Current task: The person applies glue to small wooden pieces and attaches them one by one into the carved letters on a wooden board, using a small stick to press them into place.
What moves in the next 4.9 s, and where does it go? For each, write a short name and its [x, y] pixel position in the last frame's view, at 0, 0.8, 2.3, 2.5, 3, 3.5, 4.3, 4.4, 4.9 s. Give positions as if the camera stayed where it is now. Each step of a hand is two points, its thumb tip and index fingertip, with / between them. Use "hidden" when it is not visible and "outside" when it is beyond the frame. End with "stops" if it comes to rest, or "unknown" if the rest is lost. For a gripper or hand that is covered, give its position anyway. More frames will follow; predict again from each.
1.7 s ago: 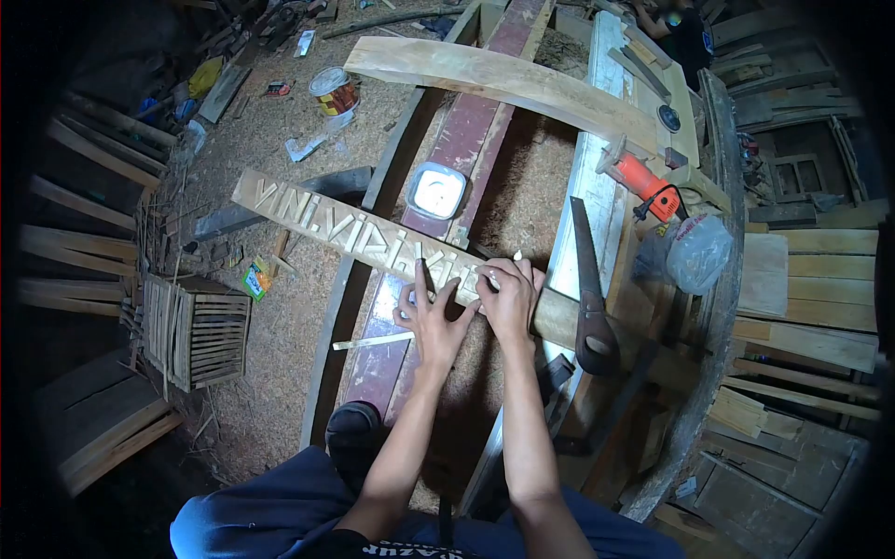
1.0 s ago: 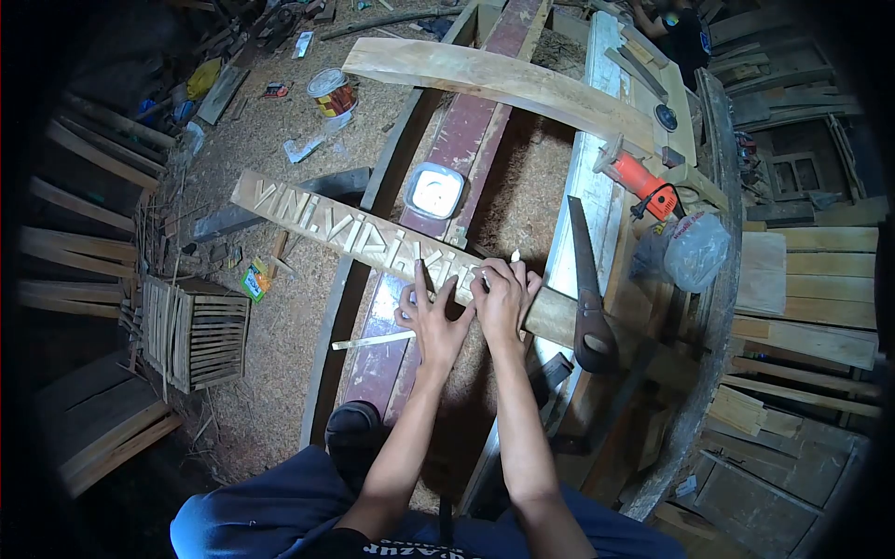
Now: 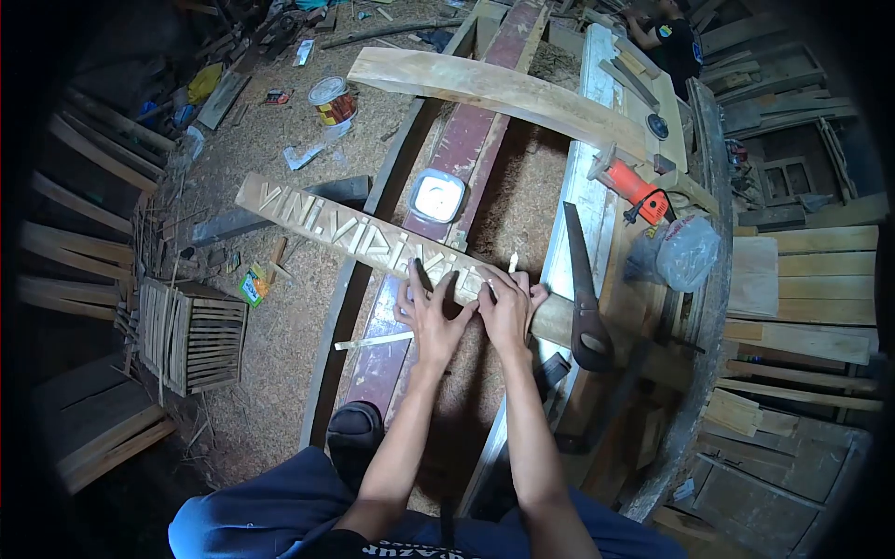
left hand: [470, 304]/[453, 277] [450, 332]/[451, 315] [457, 323]/[461, 298] [457, 323]/[461, 300] [458, 322]/[461, 301] [458, 318]/[459, 294] [461, 313]/[465, 282] stops
right hand: [485, 286]/[484, 270] [478, 321]/[483, 307] [475, 302]/[478, 292] [475, 301]/[474, 294] [474, 302]/[473, 296] [475, 302]/[477, 294] [483, 293]/[481, 272] stops

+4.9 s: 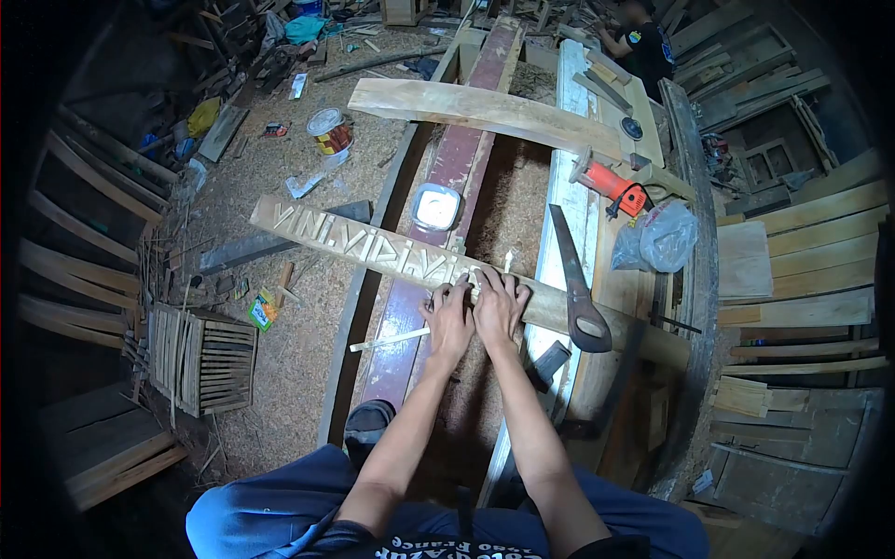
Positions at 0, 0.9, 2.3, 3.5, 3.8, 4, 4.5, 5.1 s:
left hand: [464, 307]/[465, 277] [461, 306]/[450, 265] [457, 311]/[450, 279] stops
right hand: [485, 287]/[480, 269] [481, 294]/[482, 261] [486, 299]/[491, 274] [477, 311]/[474, 288] stops

